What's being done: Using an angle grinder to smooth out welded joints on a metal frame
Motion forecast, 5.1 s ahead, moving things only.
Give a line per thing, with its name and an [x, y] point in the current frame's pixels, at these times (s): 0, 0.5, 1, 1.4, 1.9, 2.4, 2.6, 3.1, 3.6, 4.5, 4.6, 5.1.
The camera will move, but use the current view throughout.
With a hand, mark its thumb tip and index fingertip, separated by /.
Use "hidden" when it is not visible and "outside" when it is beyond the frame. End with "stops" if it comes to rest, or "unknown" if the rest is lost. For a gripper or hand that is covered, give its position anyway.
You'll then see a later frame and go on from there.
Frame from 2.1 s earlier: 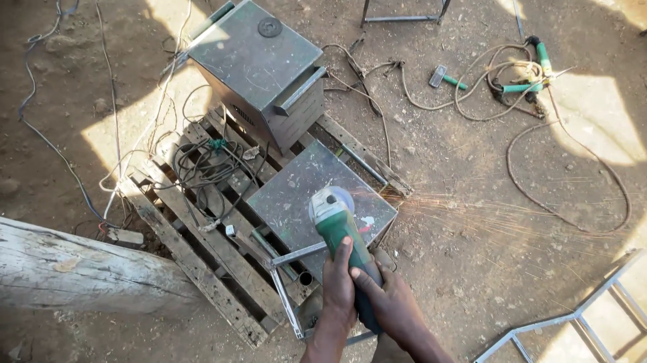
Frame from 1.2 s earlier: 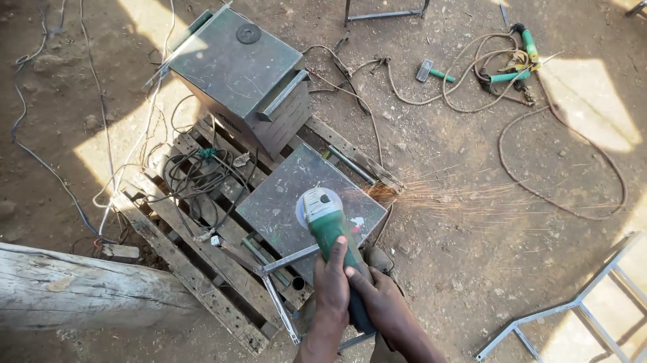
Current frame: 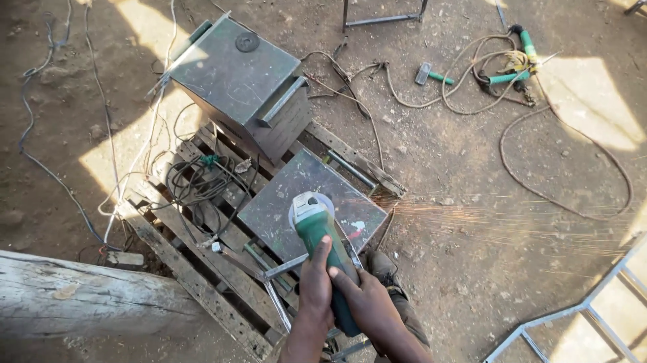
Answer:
green angle grinder: [322, 249] [323, 252] [324, 246] [318, 272] [316, 244] [319, 240] [319, 243] [323, 243] [321, 243] [321, 225] [311, 231] [311, 259]
left hand: [326, 238]/[343, 246] [329, 238]/[331, 249] [331, 234]/[331, 248] [322, 266]/[338, 278] [320, 233]/[334, 248] [323, 230]/[338, 242] [322, 235]/[337, 245] [326, 234]/[343, 248] [325, 234]/[339, 248] [319, 202]/[332, 215] [306, 208]/[325, 216] [295, 254]/[334, 259]
right hand: [332, 270]/[335, 279] [333, 271]/[330, 288] [332, 268]/[331, 289] [331, 301]/[341, 297] [325, 267]/[324, 281] [329, 265]/[327, 273] [328, 271]/[331, 272] [328, 271]/[336, 272] [327, 270]/[330, 276] [326, 222]/[323, 249] [313, 233]/[315, 262] [316, 292]/[341, 265]

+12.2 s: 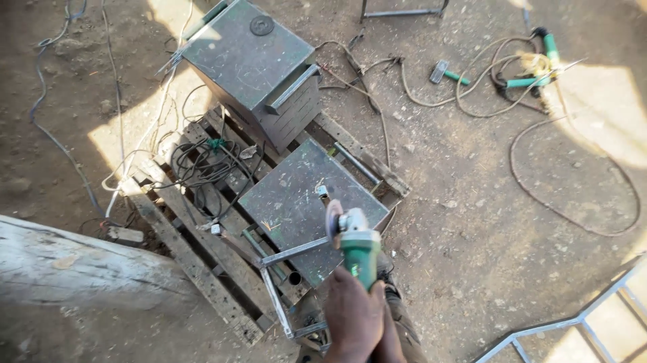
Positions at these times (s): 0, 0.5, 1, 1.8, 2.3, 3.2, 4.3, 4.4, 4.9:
green angle grinder: [358, 254] [314, 257] [309, 252] [292, 258] [319, 272] [356, 293] [351, 261] [355, 259] [366, 278]
left hand: [381, 280]/[353, 277] [298, 251]/[330, 258] [286, 248]/[325, 254] [279, 246]/[314, 247] [300, 264]/[337, 267] [367, 294]/[367, 292] [370, 274]/[359, 259] [372, 273]/[361, 258] [381, 285]/[371, 277]
right hand: [377, 318]/[381, 292] [314, 305]/[337, 270] [315, 300]/[345, 273] [281, 303]/[312, 278] [329, 328]/[350, 279] [370, 313]/[370, 304] [371, 297]/[360, 315] [375, 296]/[360, 311] [381, 300]/[365, 321]

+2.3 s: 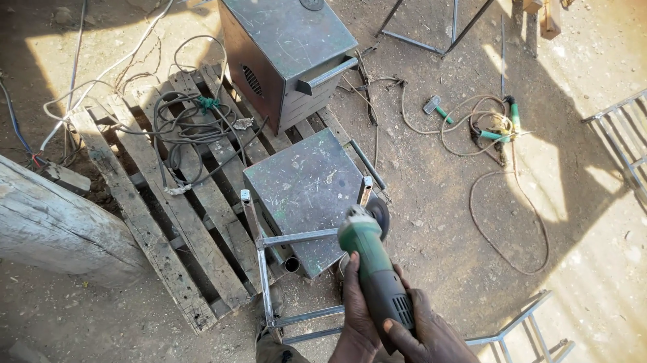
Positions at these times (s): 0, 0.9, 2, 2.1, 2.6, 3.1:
green angle grinder: [373, 264] [378, 291] [384, 259] [387, 258] [382, 279] [369, 280]
left hand: [355, 252]/[391, 262] [393, 293]/[385, 292] [414, 274]/[393, 259] [416, 274]/[395, 258] [402, 287]/[385, 279] [387, 283]/[372, 279]
right hand: [387, 321]/[399, 276] [397, 313]/[388, 305] [397, 298]/[379, 314] [400, 296]/[379, 310] [396, 301]/[376, 321] [381, 299]/[367, 324]

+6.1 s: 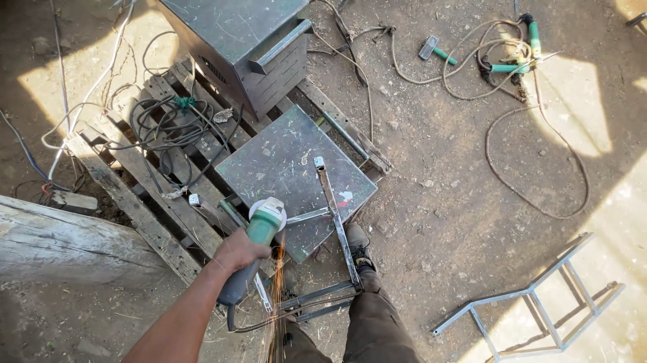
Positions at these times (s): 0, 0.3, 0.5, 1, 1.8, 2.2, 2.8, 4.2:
green angle grinder: [254, 242] [298, 237] [301, 239] [292, 261] [273, 259] [312, 246] [293, 255] [250, 254]
left hand: [270, 259]/[252, 241] [319, 255]/[300, 240] [326, 256]/[303, 241] [313, 259]/[302, 260] [284, 250]/[288, 253] [319, 239]/[320, 245] [301, 248]/[291, 255] [256, 240]/[264, 244]

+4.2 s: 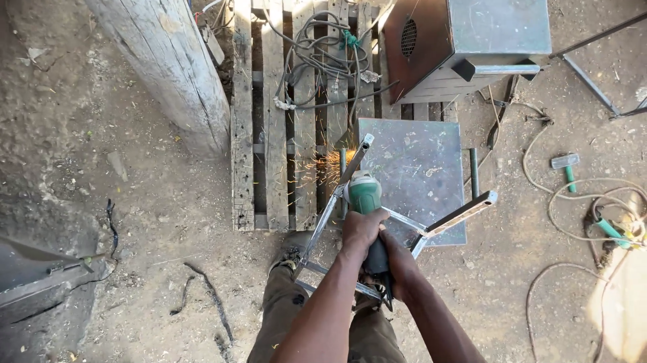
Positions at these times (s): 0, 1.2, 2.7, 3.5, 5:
green angle grinder: [369, 220] [385, 236] [421, 258] [408, 255] [307, 300]
left hand: [386, 214]/[379, 220] [402, 230]/[387, 231] [443, 266]/[412, 251] [434, 258]/[398, 242] [323, 303]/[314, 312]
right hand: [381, 227]/[365, 249] [400, 238]/[384, 263] [429, 280]/[408, 283] [421, 271]/[400, 277] [308, 334]/[314, 315]

